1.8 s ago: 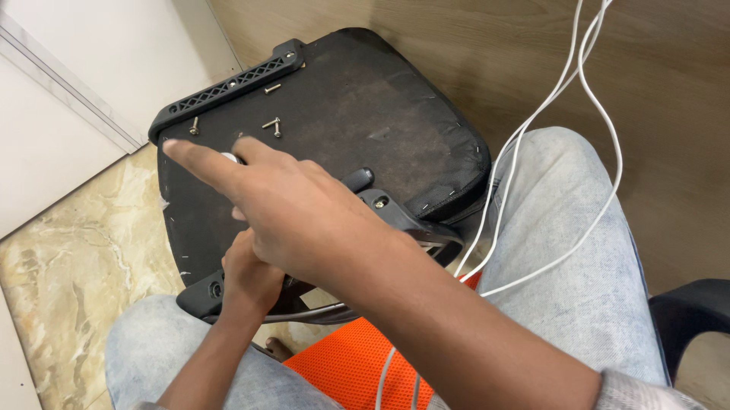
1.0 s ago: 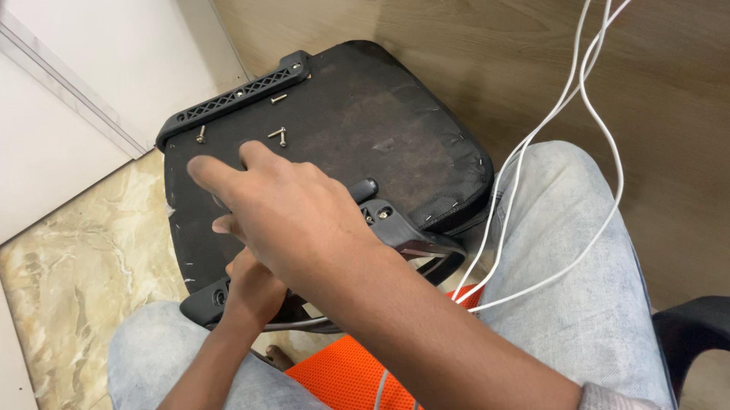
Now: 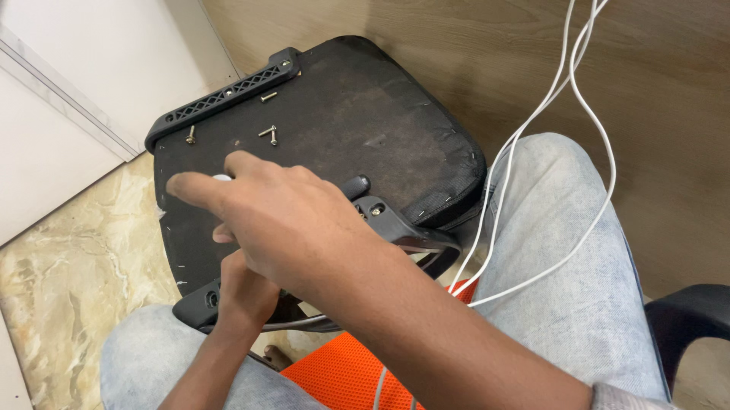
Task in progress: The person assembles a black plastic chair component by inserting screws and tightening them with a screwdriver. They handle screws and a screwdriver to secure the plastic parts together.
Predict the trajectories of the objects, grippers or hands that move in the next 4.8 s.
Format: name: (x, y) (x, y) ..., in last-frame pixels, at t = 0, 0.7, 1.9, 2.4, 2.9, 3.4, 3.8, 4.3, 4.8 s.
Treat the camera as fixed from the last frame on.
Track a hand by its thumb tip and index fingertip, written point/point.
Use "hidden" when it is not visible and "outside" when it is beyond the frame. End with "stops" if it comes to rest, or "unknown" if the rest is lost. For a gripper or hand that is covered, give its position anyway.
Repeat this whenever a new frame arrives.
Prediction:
screwdriver with red handle and silver cap: (224, 181) (211, 198) (237, 181) (226, 185) (226, 182) (214, 192) (220, 185) (224, 188) (227, 182)
left hand: (282, 257)/(285, 255) (289, 251)/(284, 240) (289, 253)/(287, 245) (285, 253)/(282, 253) (293, 258)/(289, 247) (297, 258)/(289, 248) (305, 254)/(298, 238) (302, 256)/(294, 248) (298, 258)/(294, 251)
right hand: (230, 230)/(184, 181) (214, 245)/(166, 196) (259, 244)/(178, 144) (237, 245)/(190, 185) (254, 252)/(179, 152) (218, 238)/(167, 194) (231, 227)/(165, 171) (225, 238)/(176, 175) (238, 225)/(160, 143)

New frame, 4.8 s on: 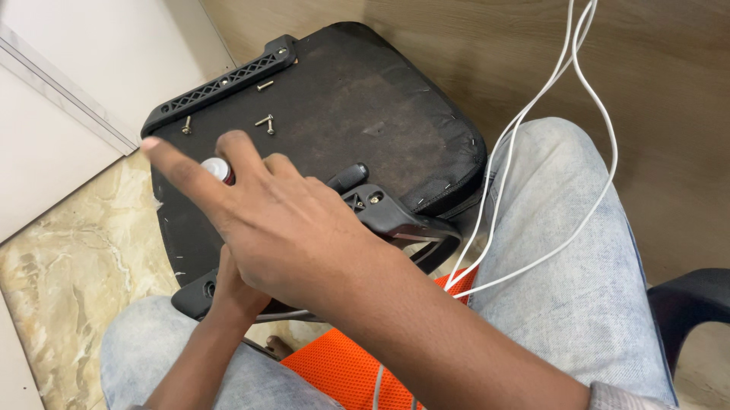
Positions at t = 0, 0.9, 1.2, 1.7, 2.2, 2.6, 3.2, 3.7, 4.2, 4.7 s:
screwdriver with red handle and silver cap: (218, 172) (203, 188) (213, 182) (223, 177) (225, 179) (217, 188) (260, 158) (253, 176) (267, 188) (252, 200)
left hand: (294, 249)/(291, 242) (301, 249)/(289, 234) (294, 247)/(291, 243) (303, 247)/(291, 223) (306, 248)/(296, 228) (313, 252)/(304, 229) (316, 276)/(292, 241) (298, 259)/(287, 236) (295, 252)/(286, 228) (286, 246)/(284, 250)
right hand: (228, 215)/(143, 130) (237, 231)/(151, 187) (234, 247)/(151, 157) (249, 227)/(152, 142) (249, 232)/(184, 160) (253, 250)/(175, 177) (253, 203)/(216, 149) (277, 231)/(188, 152) (254, 196)/(229, 136) (258, 221)/(215, 148)

